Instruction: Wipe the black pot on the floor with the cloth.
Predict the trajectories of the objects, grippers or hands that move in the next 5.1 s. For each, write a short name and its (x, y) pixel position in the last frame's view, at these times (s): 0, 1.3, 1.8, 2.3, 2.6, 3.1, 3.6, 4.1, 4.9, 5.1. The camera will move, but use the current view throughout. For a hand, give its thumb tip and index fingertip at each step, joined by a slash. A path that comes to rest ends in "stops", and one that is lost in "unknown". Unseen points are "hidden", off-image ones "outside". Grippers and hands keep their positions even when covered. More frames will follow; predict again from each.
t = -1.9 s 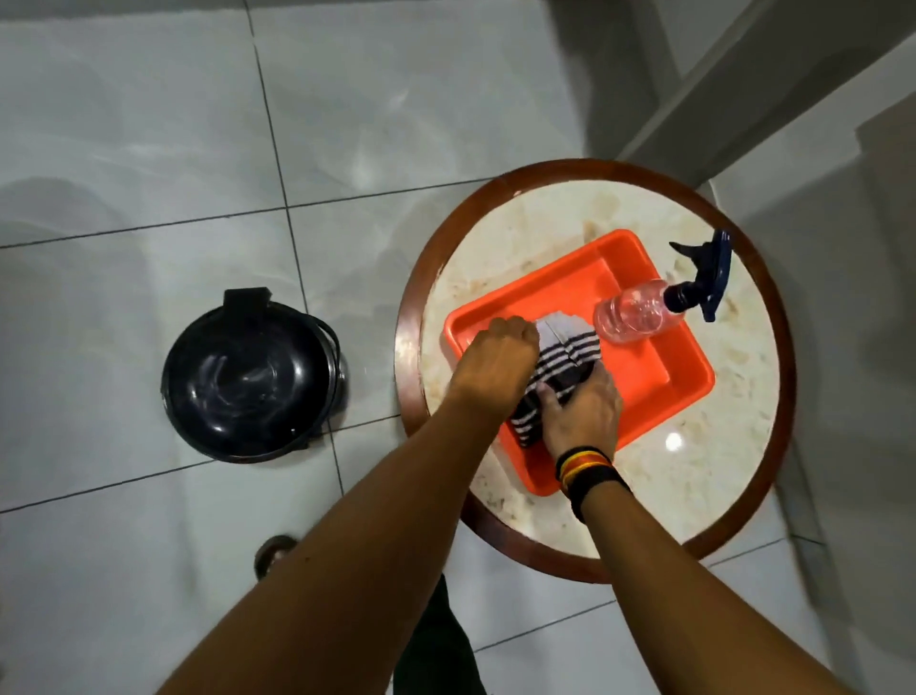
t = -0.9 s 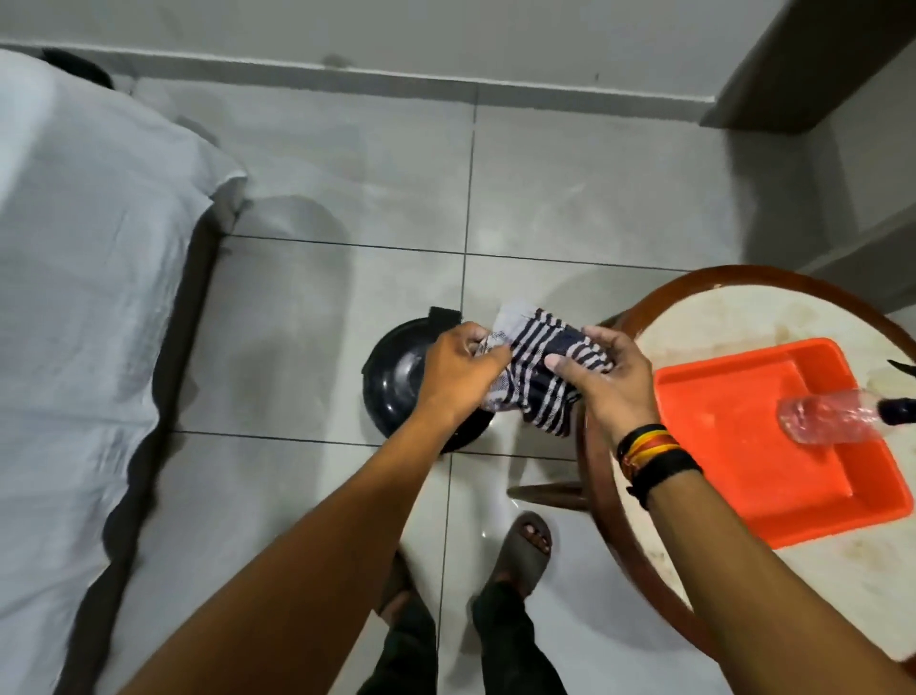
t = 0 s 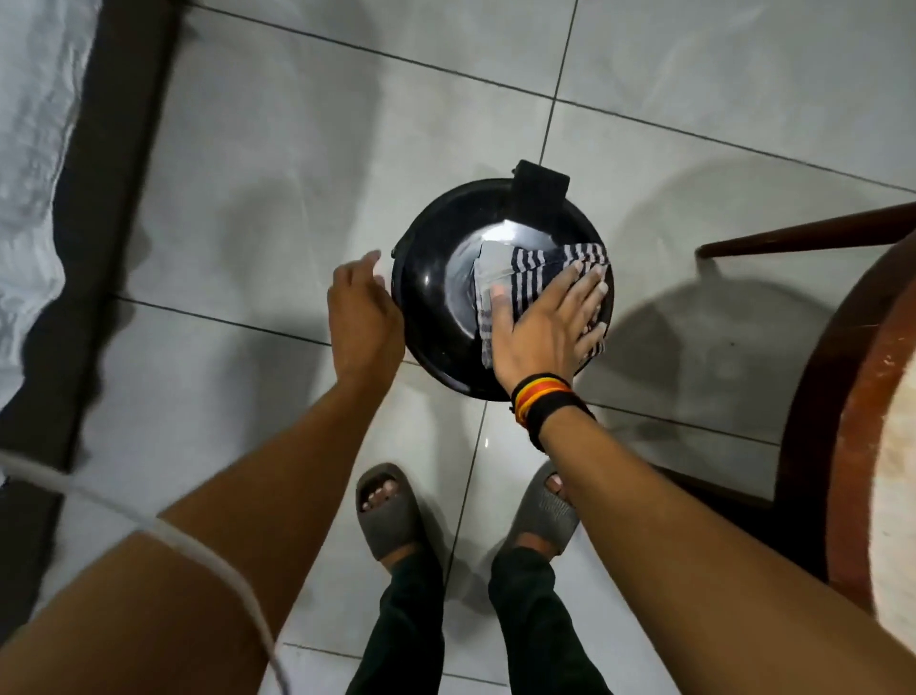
navy and white striped cloth: (535, 294) (483, 218) (495, 223) (555, 225) (511, 202) (563, 213) (565, 288) (605, 256) (581, 324) (593, 317)
black lidded pot: (501, 288) (522, 278) (522, 278) (527, 278) (532, 278) (528, 277) (530, 274) (530, 276) (548, 258) (540, 260)
left hand: (373, 276)/(376, 255) (416, 260)/(425, 239) (430, 259)/(425, 215) (462, 249)/(455, 207) (459, 250)/(451, 212) (463, 247)/(452, 206) (466, 249)/(454, 208) (466, 250)/(457, 209) (562, 196)/(584, 154) (537, 200)/(551, 159)
right hand: (504, 287)/(582, 266) (466, 217)/(470, 191) (485, 250)/(478, 210) (538, 247)/(563, 205) (491, 213)/(496, 183) (558, 215)/(578, 191) (538, 319)/(555, 281) (597, 263)/(625, 234) (563, 342)/(608, 314) (573, 337)/(613, 301)

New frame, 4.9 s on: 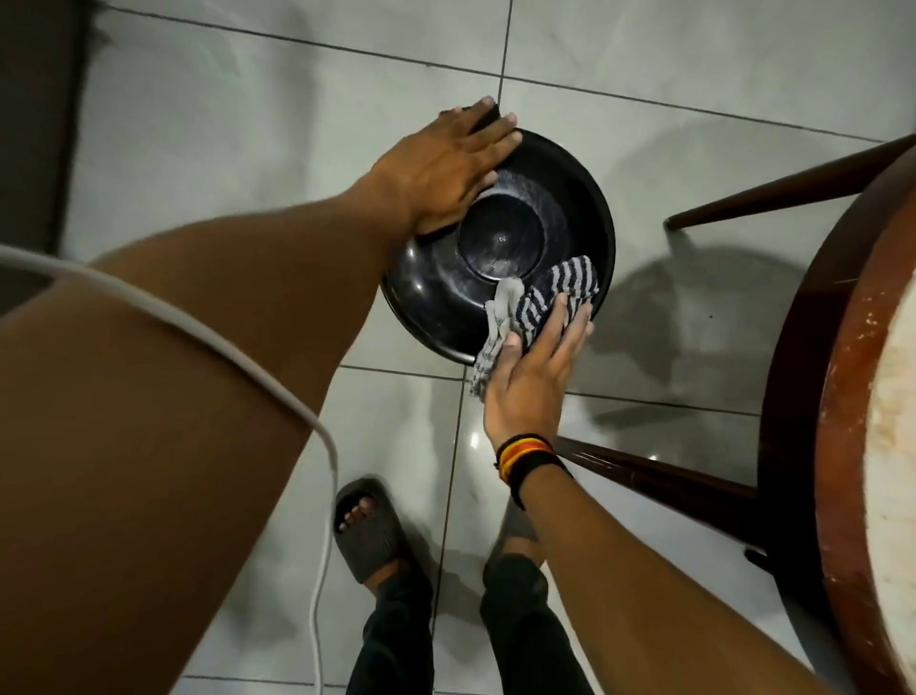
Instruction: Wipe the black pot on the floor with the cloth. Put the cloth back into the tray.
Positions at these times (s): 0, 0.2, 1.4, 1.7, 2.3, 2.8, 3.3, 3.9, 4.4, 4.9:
navy and white striped cloth: (531, 312) (543, 304) (509, 305) (440, 352) (505, 296) (501, 306) (468, 238) (488, 323) (496, 327) (530, 319)
black lidded pot: (497, 244) (488, 247) (443, 268) (448, 263) (444, 265) (447, 267) (447, 262) (446, 263) (441, 269) (441, 269)
left hand: (500, 171)/(519, 124) (473, 179)/(485, 132) (382, 237)/(363, 188) (383, 236)/(363, 188) (385, 235)/(365, 189) (384, 236)/(364, 189) (371, 237)/(357, 190) (377, 234)/(360, 189) (478, 343)/(430, 314) (475, 305)/(460, 314)
right hand: (520, 334)/(565, 298) (529, 327)/(570, 283) (495, 319)/(539, 299) (387, 364)/(466, 355) (474, 304)/(546, 282) (465, 314)/(547, 289) (415, 246)/(490, 208) (465, 326)/(529, 317) (502, 348)/(540, 339) (558, 353)/(572, 364)

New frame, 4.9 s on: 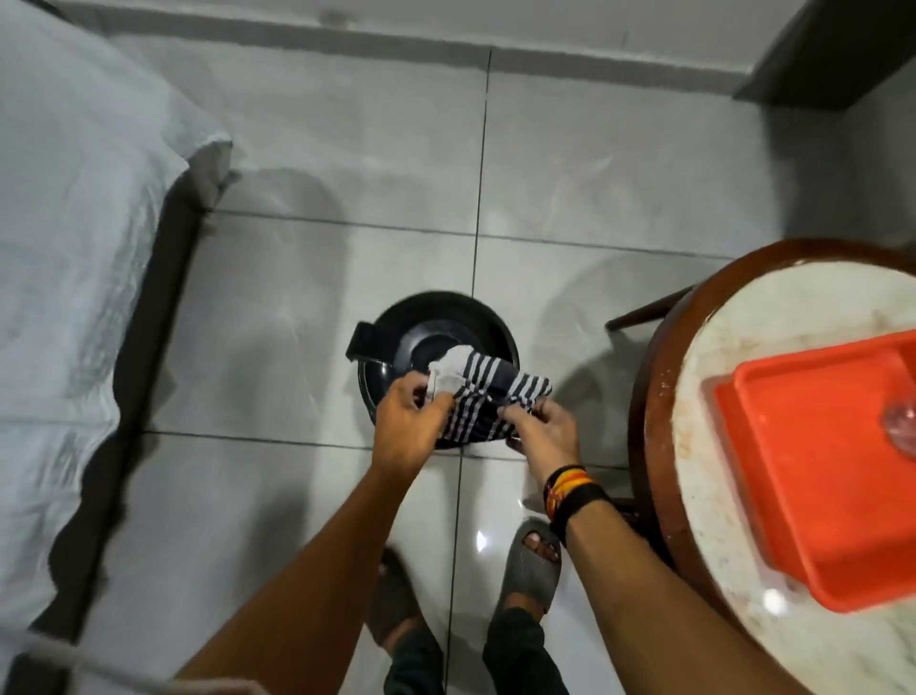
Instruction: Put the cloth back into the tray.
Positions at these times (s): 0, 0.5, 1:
navy and white striped cloth: (482, 393) (764, 331) (913, 469)
left hand: (452, 387)/(445, 392) (699, 310)/(676, 298) (915, 488)/(875, 472)
right hand: (499, 410)/(507, 416) (829, 320)/(844, 323) outside

